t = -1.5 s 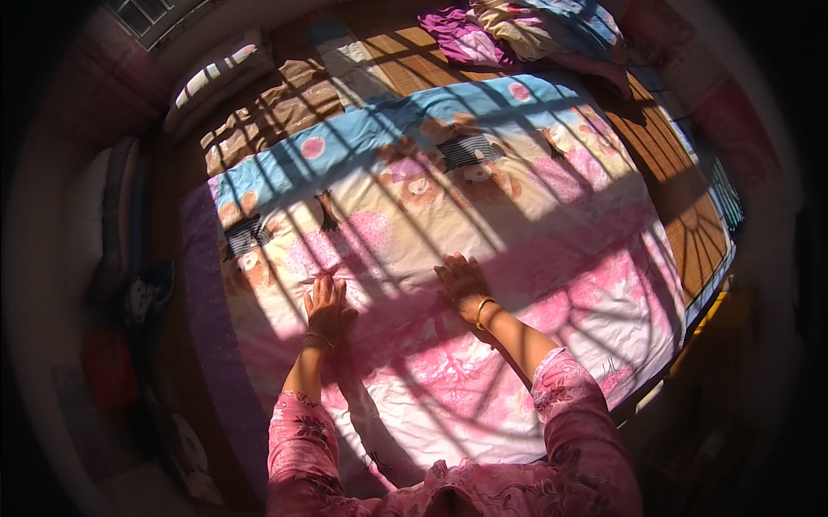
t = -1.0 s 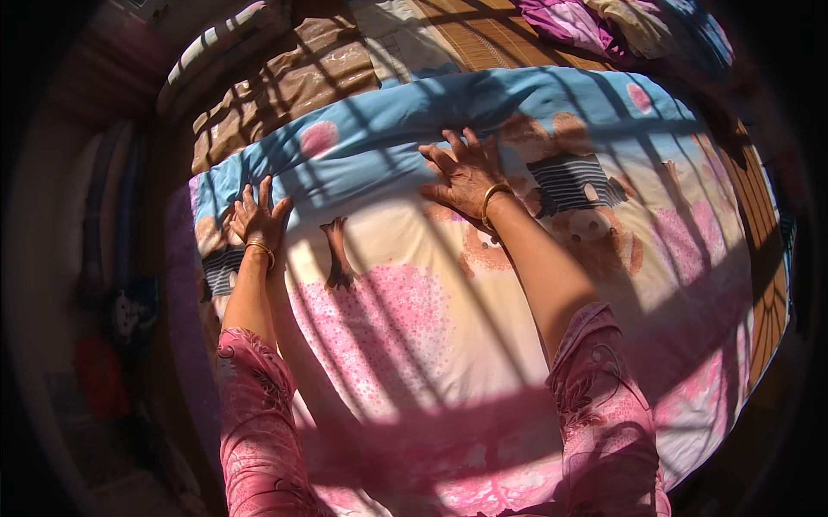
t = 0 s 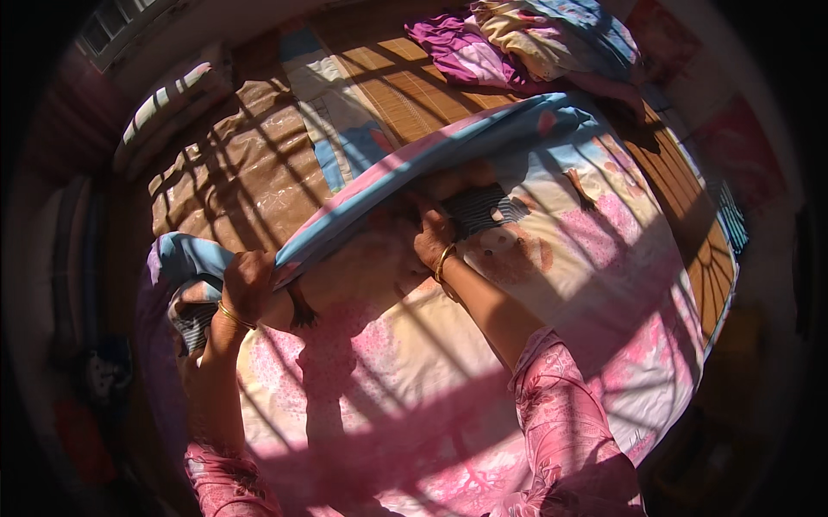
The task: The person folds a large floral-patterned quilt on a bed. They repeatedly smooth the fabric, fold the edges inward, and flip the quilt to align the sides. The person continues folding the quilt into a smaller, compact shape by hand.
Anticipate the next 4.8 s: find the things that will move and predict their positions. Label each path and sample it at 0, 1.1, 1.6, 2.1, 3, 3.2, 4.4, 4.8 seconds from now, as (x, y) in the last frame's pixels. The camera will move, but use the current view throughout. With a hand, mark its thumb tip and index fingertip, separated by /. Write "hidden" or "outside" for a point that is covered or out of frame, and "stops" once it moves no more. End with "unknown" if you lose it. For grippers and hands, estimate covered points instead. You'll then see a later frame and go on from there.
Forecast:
pink floral quilt with purple border: (433, 330) (432, 461) (464, 462) (490, 436) outside hidden hidden (572, 416)
left hand: (289, 269)/(269, 273) outside (347, 510)/(334, 499) (242, 462)/(230, 460) outside unknown
right hand: (408, 225)/(410, 190) (623, 436)/(617, 428) (635, 443)/(635, 427) (631, 414)/(624, 411) (698, 463)/(697, 453) unknown

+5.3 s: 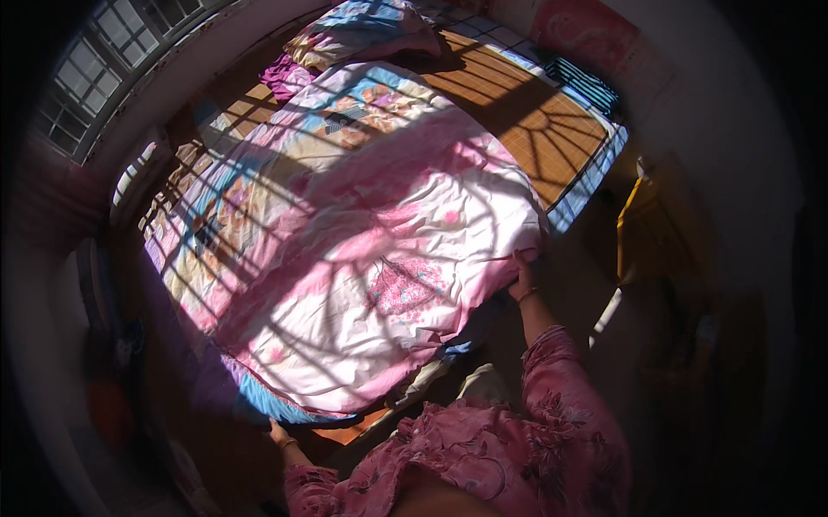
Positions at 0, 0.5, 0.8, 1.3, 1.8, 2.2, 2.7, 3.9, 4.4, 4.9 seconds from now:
pink floral quilt with purple border: (349, 239) (416, 205) (419, 202) (414, 200) (421, 173) (425, 142) (416, 141) (384, 133) (371, 157) (370, 203)
left hand: (267, 414)/(263, 419) (409, 286)/(399, 263) (444, 292)/(449, 263) (481, 214)/(473, 195) (459, 206)/(441, 184) (457, 155)/(441, 141) (458, 160)/(444, 145) (439, 154)/(420, 144) (441, 149)/(423, 140) (438, 137)/(420, 128)
right hand: (514, 252)/(509, 250) (551, 233)/(549, 229) (575, 237)/(582, 235) (574, 207)/(580, 203) (568, 211)/(577, 218) (491, 135)/(494, 148) (463, 114)/(470, 121) (410, 41)/(406, 39) (409, 73)/(406, 57) (460, 146)/(445, 133)

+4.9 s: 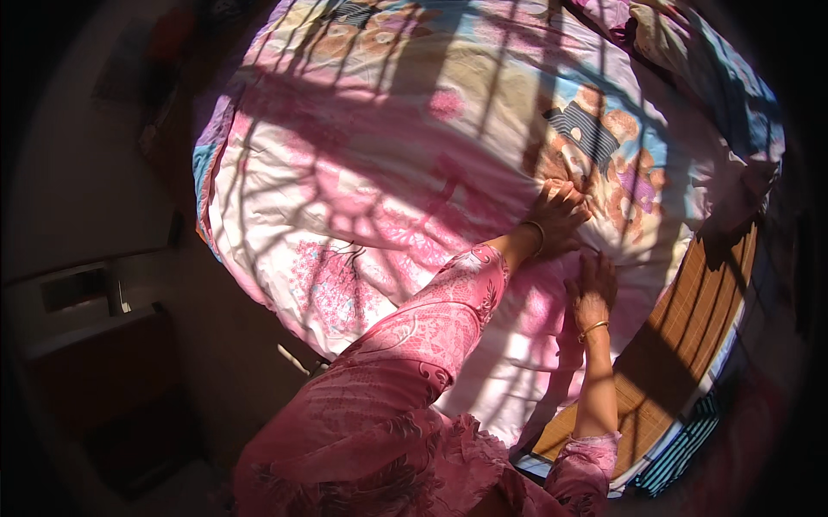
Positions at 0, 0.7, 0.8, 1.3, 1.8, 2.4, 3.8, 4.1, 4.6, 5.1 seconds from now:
pink floral quilt with purple border: (446, 168) (351, 185) (343, 181) (363, 208) (399, 245) (391, 253) (278, 163) (262, 142) (248, 132) (237, 112)
left hand: (579, 246)/(589, 214) (219, 206)/(204, 183) (210, 194)/(193, 170) (198, 208)/(203, 210) (222, 229)/(231, 230) (221, 225)/(225, 223) (224, 240)/(226, 242) (199, 207)/(200, 204) (184, 179)/(185, 177) (187, 187)/(189, 188)
right hand: (572, 282)/(589, 256) (484, 380)/(506, 368) (457, 372)/(479, 359) (465, 368)/(489, 357) (502, 453)/(510, 455) (500, 444)/(505, 445) (251, 247)/(249, 224) (239, 240)/(242, 212) (253, 241)/(256, 215) (194, 180)/(196, 161)

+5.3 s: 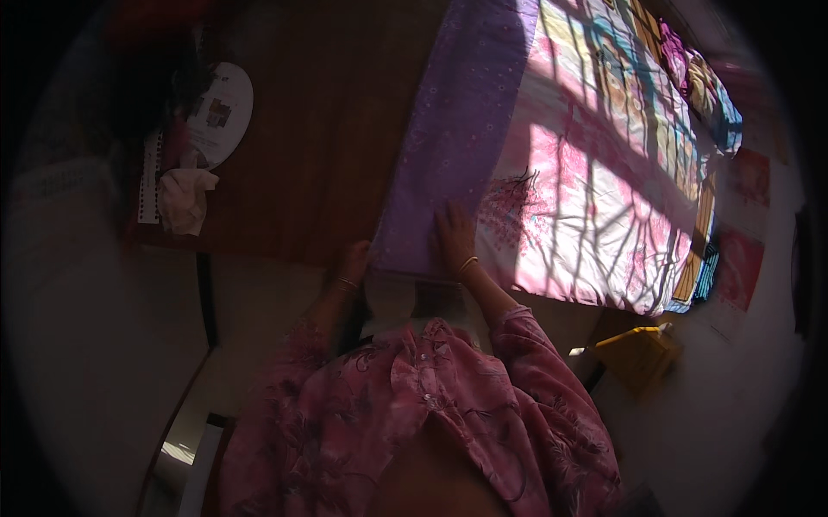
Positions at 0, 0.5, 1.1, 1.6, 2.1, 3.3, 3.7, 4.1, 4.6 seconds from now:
pink floral quilt with purple border: (569, 162) (550, 184) (548, 199) (528, 213) (490, 203) stops
left hand: (374, 251)/(375, 253) (368, 252)/(372, 243) (368, 255)/(366, 254) (369, 251)/(367, 255) (364, 232)/(366, 231) (392, 249)/(396, 246) (393, 247)/(393, 244) (377, 232)/(369, 235) (371, 230)/(385, 233)
right hand: (434, 238)/(438, 211) (392, 242)/(394, 232) (377, 253)/(377, 246) (391, 270)/(388, 269) (366, 259)/(361, 262) (361, 259)/(355, 264) stops

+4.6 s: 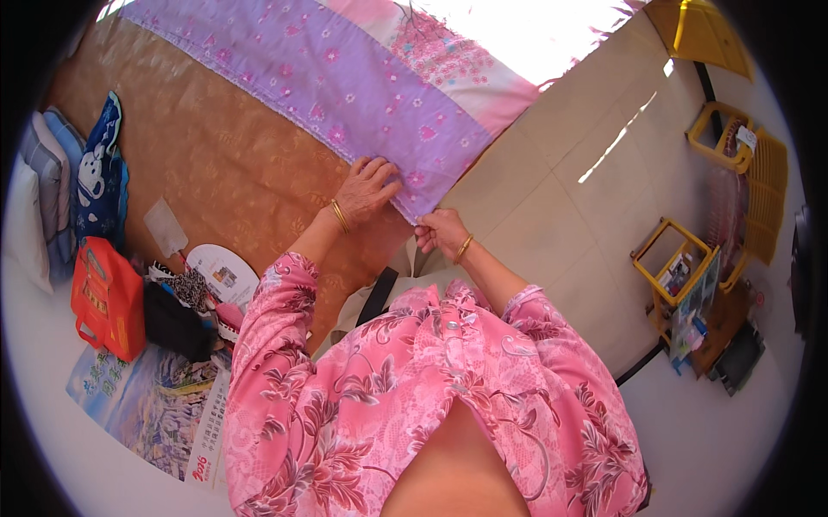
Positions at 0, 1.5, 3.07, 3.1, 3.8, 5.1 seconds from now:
pink floral quilt with purple border: (427, 58) (427, 23) (420, 1) (422, 2) (424, 2) outside
left hand: (386, 195)/(397, 184) (277, 91)/(286, 85) (286, 94)/(288, 91) (285, 94)/(285, 89) (297, 83)/(299, 80) (214, 25)/(217, 24)
right hand: (419, 218)/(418, 224) (431, 192)/(438, 199) (421, 211)/(423, 207) (421, 210)/(423, 207) (421, 208)/(425, 204) (425, 213)/(431, 214)

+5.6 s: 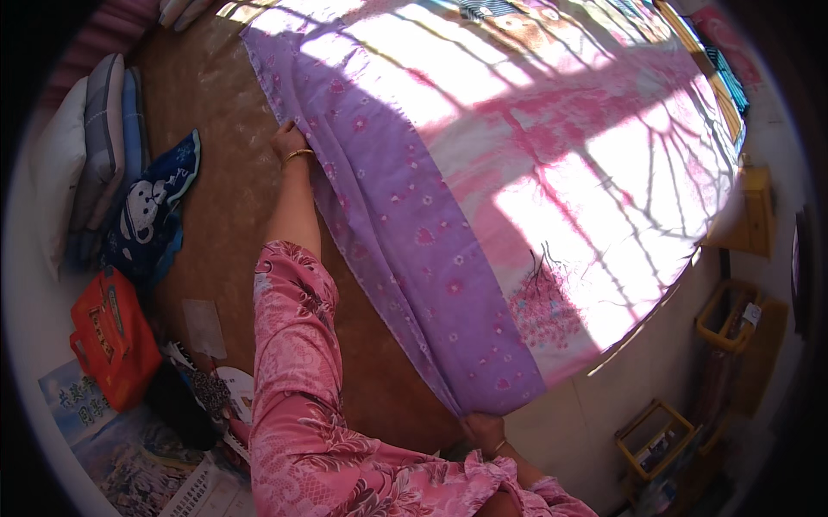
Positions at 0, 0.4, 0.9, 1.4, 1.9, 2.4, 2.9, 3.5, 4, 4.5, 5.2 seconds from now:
pink floral quilt with purple border: (524, 162) (511, 166) (512, 177) (520, 191) (520, 226) (518, 249) (516, 277) (509, 292) (508, 292) (502, 295) (499, 284)
left hand: (298, 117)/(300, 111) (289, 115)/(291, 120) (311, 153)/(311, 150) (322, 180)/(310, 186) (313, 182)/(311, 175) (326, 222)/(344, 216) (341, 244)/(353, 244) (359, 225)/(361, 221) (367, 237)/(380, 234) (427, 366)/(434, 363) (432, 337)/(435, 337)
right hand: (461, 422)/(469, 425) (465, 426)/(468, 426) (465, 421)/(468, 423) (464, 424)/(468, 425) (466, 428)/(466, 418) (467, 427)/(467, 422) (475, 428)/(476, 425) (483, 421)/(483, 418) (487, 410)/(485, 410) (480, 421)/(480, 418) (487, 411)/(486, 409)

